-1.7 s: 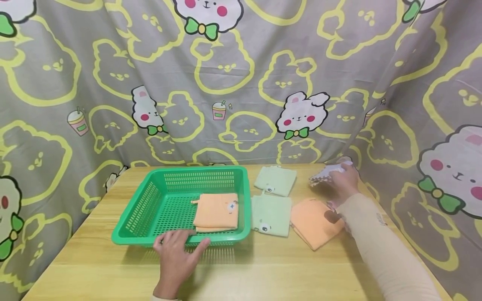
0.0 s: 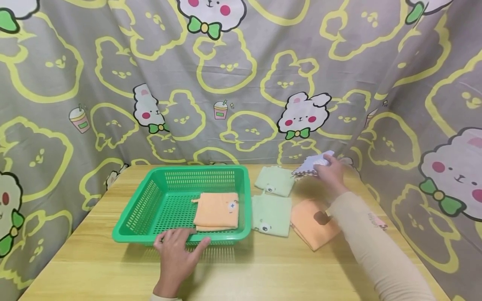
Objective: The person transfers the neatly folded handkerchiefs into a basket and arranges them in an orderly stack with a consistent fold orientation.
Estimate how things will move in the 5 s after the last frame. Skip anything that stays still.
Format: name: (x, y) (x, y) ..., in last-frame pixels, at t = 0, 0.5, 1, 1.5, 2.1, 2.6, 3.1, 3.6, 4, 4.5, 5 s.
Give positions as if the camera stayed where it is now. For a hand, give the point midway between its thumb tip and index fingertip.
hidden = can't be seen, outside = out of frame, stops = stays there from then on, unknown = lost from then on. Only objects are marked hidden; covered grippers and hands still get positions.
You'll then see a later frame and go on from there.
light blue handkerchief with dark scalloped edge: (313, 166) (308, 165) (301, 166) (296, 165) (288, 164) (284, 163) (279, 163) (274, 162) (272, 162) (268, 161) (264, 162)
right hand: (323, 160) (317, 160) (311, 162) (305, 161) (296, 159) (293, 158) (289, 157) (284, 157) (282, 156) (276, 157) (271, 157)

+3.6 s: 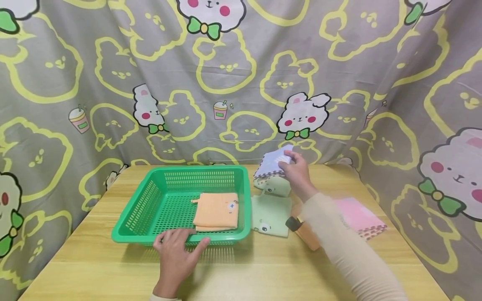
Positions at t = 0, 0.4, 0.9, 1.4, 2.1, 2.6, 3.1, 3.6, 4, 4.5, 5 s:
light blue handkerchief with dark scalloped edge: (273, 162) (272, 162) (267, 161) (263, 162) (255, 165) (250, 167) (246, 169) (243, 171) (240, 174) (234, 177) (230, 179)
right hand: (283, 158) (281, 157) (276, 157) (271, 157) (264, 158) (258, 160) (254, 162) (251, 164) (248, 167) (242, 169) (238, 171)

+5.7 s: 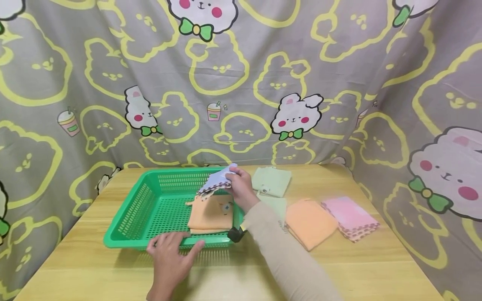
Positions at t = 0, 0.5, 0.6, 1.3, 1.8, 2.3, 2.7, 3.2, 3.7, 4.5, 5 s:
light blue handkerchief with dark scalloped edge: (218, 181) (212, 184) (211, 184) (202, 190) (207, 201) (203, 200) (196, 196) (202, 208) (205, 206) (213, 206) (213, 206)
right hand: (226, 173) (220, 175) (220, 175) (211, 185) (206, 189) (204, 189) (198, 189) (206, 195) (214, 188) (214, 188) (211, 192)

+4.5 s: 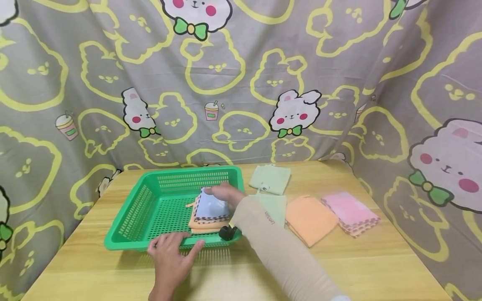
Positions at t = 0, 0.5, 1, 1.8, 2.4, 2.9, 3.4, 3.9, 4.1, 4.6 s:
light green folded handkerchief: (270, 179) (270, 179) (270, 179) (270, 179) (270, 179) (270, 179) (270, 179) (280, 178) (283, 177) hidden
right hand: (213, 188) (210, 192) (208, 191) (220, 173) (242, 161) (267, 168) (266, 185) unknown

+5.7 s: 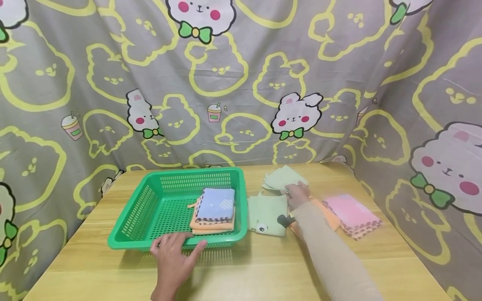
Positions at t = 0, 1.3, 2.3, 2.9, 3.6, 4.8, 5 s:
light green folded handkerchief: (285, 179) (284, 176) (281, 166) (278, 160) (270, 157) (262, 155) (260, 155)
right hand: (295, 185) (295, 172) (290, 162) (287, 157) (280, 154) (271, 150) (269, 150)

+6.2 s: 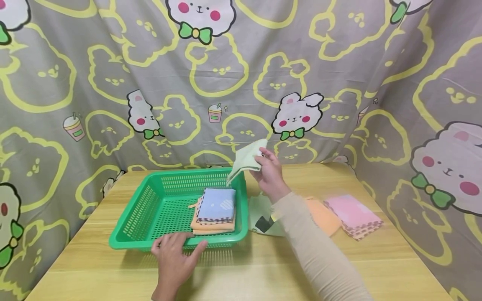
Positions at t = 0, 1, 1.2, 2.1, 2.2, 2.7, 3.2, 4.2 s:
light green folded handkerchief: (249, 157) (240, 163) (238, 165) (233, 172) (233, 172) (228, 175) (223, 178) (205, 202)
right hand: (257, 152) (248, 158) (246, 159) (242, 165) (242, 166) (237, 168) (230, 170) (210, 189)

